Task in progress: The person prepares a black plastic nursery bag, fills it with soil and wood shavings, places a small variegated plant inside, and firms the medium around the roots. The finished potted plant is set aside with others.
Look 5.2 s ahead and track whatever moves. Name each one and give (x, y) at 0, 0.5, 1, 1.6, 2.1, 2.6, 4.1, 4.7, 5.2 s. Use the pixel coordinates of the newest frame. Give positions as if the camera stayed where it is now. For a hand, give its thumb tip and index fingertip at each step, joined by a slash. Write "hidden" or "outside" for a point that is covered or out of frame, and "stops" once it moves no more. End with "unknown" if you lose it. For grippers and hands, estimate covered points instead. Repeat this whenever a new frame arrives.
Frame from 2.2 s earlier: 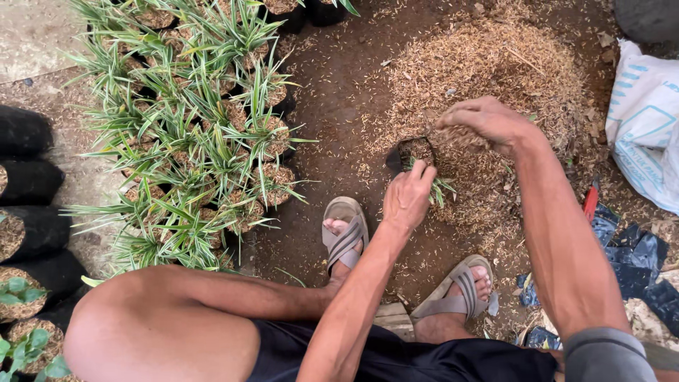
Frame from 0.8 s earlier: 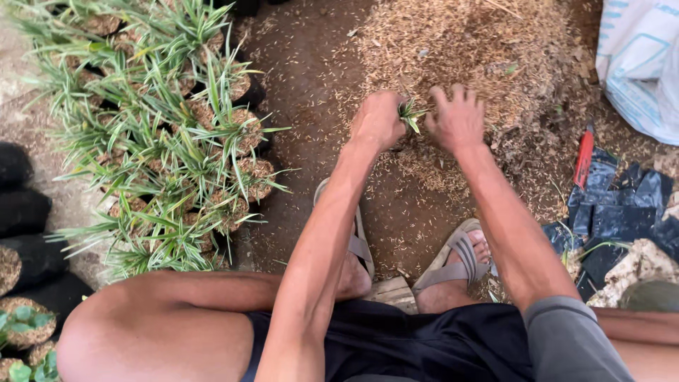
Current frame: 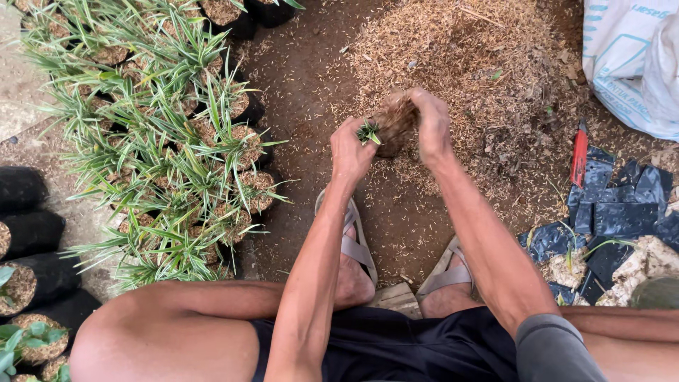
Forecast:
small variegated plant: (368, 133) (375, 131) (381, 117) (399, 114) (390, 124) (387, 131) (389, 135) (391, 131) (401, 121)
left hand: (375, 138)/(372, 124) (381, 136)/(379, 121) (381, 126)/(379, 120) (394, 122)/(392, 118) (367, 155)/(353, 132) (370, 144)/(377, 137) (367, 130)/(367, 127) (389, 162)/(362, 122) (397, 135)/(390, 115)
right hand: (417, 95)/(401, 103) (428, 108)/(415, 96) (399, 149)/(397, 139) (385, 144)/(389, 144) (404, 150)/(413, 128) (400, 142)/(397, 135) (414, 123)/(391, 114) (413, 132)/(403, 131) (415, 125)/(412, 111)

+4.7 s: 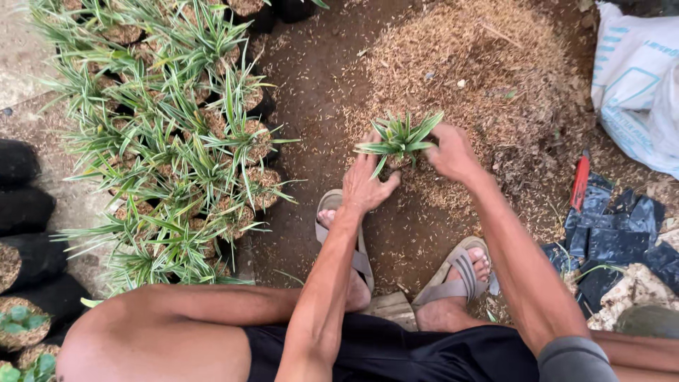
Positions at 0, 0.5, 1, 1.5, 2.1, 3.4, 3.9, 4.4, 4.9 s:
small variegated plant: (402, 141) (412, 132) (418, 153) (422, 173) (405, 116) (403, 144) (399, 139) (399, 136) (401, 142)
black plastic nursery bag: (399, 159) (410, 148) (396, 146) (396, 146) (396, 146) (395, 164) stops
left hand: (397, 172)/(375, 130) (408, 145)/(403, 125) (415, 154)/(413, 144) (408, 177)/(419, 159) (410, 128)/(402, 122) (385, 151)/(394, 134) (380, 152)/(386, 143) (372, 139)/(367, 132) (373, 144)/(370, 144)
right hand: (424, 145)/(414, 142) (426, 137)/(424, 123) (431, 128)/(429, 119) (402, 128)/(390, 130) (437, 119)/(417, 133) (391, 145)/(403, 130) (403, 155)/(408, 141) (407, 148)/(414, 139) (412, 147)/(407, 137)

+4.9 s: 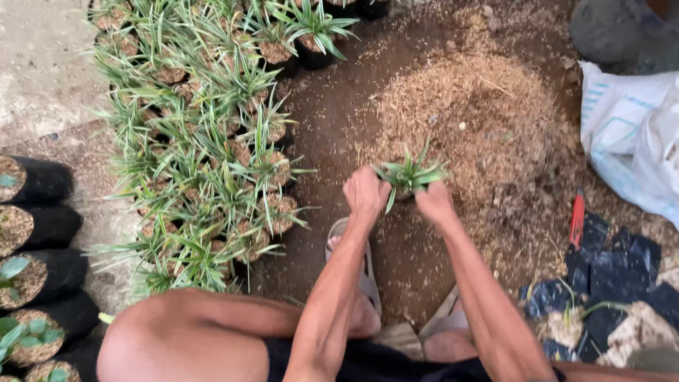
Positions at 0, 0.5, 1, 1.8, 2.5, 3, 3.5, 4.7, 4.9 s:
small variegated plant: (410, 176) (401, 70) (362, 2) (314, 25) hidden hidden hidden hidden hidden
black plastic nursery bag: (403, 191) (381, 87) (357, 24) (312, 46) hidden hidden hidden hidden hidden
black plastic nursery bag: hidden hidden hidden hidden (542, 300) (542, 300) (542, 300) (579, 215) (519, 173)
left hand: (384, 177)/(381, 177) (360, 105)/(355, 92) outside (425, 123)/(411, 102) (371, 132)/(386, 87) (440, 367)/(461, 340) (507, 200)/(531, 185) (663, 260)/(665, 219) (556, 191)/(553, 190)
right hand: (419, 181)/(415, 172) (411, 90)/(404, 80) (375, 21)/(373, 12) (461, 137)/(466, 107) outside (522, 347)/(523, 337) (540, 338)/(537, 334) outside outside

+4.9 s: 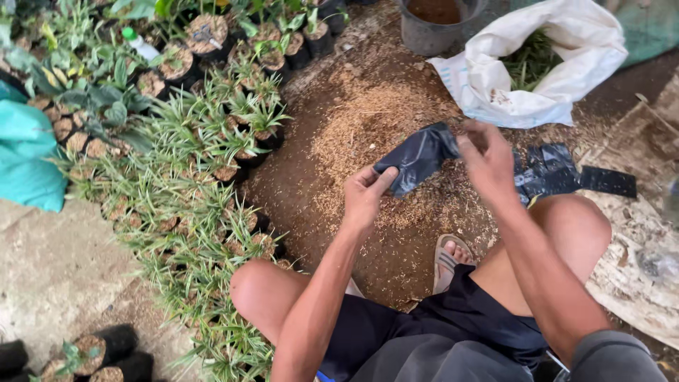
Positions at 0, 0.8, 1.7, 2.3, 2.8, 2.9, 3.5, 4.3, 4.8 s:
black plastic nursery bag: (418, 158) (389, 182) (378, 185) (397, 186) (398, 181) (396, 176) (388, 162) (384, 151) (376, 158)
left hand: (396, 172)/(399, 171) (394, 174)/(397, 173) (383, 175)/(385, 173) (393, 177)/(396, 175) (397, 175)/(402, 180) (392, 173)/(396, 178) (381, 168)/(380, 160) (353, 166)/(343, 158) (366, 168)/(360, 152)
right hand: (461, 140)/(461, 126) (407, 174)/(404, 177) (403, 177)/(397, 173) (406, 182)/(401, 175) (407, 179)/(404, 174) (410, 173)/(408, 169) (405, 170)/(407, 165) (401, 148)/(401, 141) (397, 150)/(393, 139)

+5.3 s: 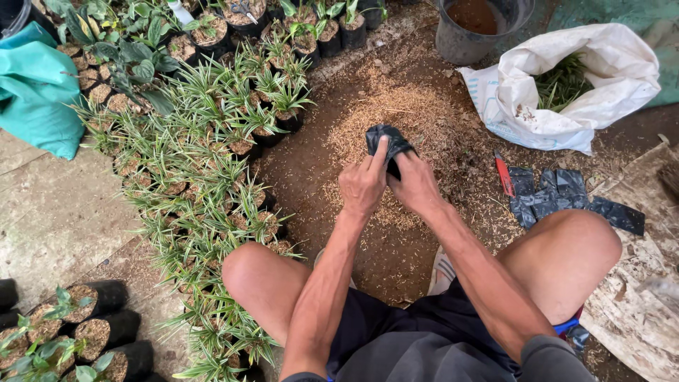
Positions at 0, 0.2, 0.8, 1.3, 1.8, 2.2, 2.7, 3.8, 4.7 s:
black plastic nursery bag: (389, 146) (388, 144) (408, 138) (421, 129) (415, 135) (398, 125) (340, 162) (344, 187) (353, 206)
left hand: (385, 152)/(386, 130) (391, 157)/(398, 136) (383, 159)/(380, 132) (385, 163)/(377, 131) (377, 160)/(366, 125) (368, 149)/(364, 126) (312, 154)/(312, 139) (321, 176)/(323, 168) (334, 195)/(332, 193)
right hand: (396, 171)/(392, 161) (392, 164)/(385, 161) (409, 126)/(404, 125) (413, 122)/(410, 121) (396, 134)/(395, 129) (382, 145)/(376, 139) (478, 146)/(490, 144) (434, 128)/(432, 127) (425, 162)/(425, 151)

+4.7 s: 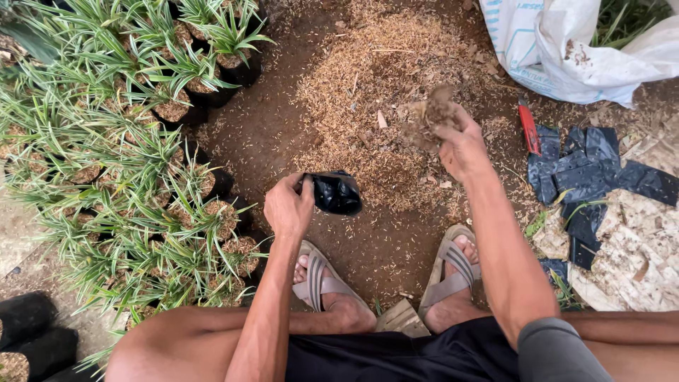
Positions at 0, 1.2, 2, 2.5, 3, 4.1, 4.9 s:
black plastic nursery bag: (334, 192) (332, 193) (316, 179) (353, 181) (358, 176) (352, 179) (347, 176)
left hand: (306, 178)/(303, 173) (309, 188)/(304, 183) (289, 173)/(286, 172) (332, 175)/(329, 175) (338, 170)/(337, 166) stops
right hand: (434, 127)/(433, 110) (415, 116)/(431, 91) (340, 152)/(337, 123) (373, 162)/(376, 125) (427, 108)/(423, 101) (369, 144)/(353, 148) (347, 173)/(345, 166)

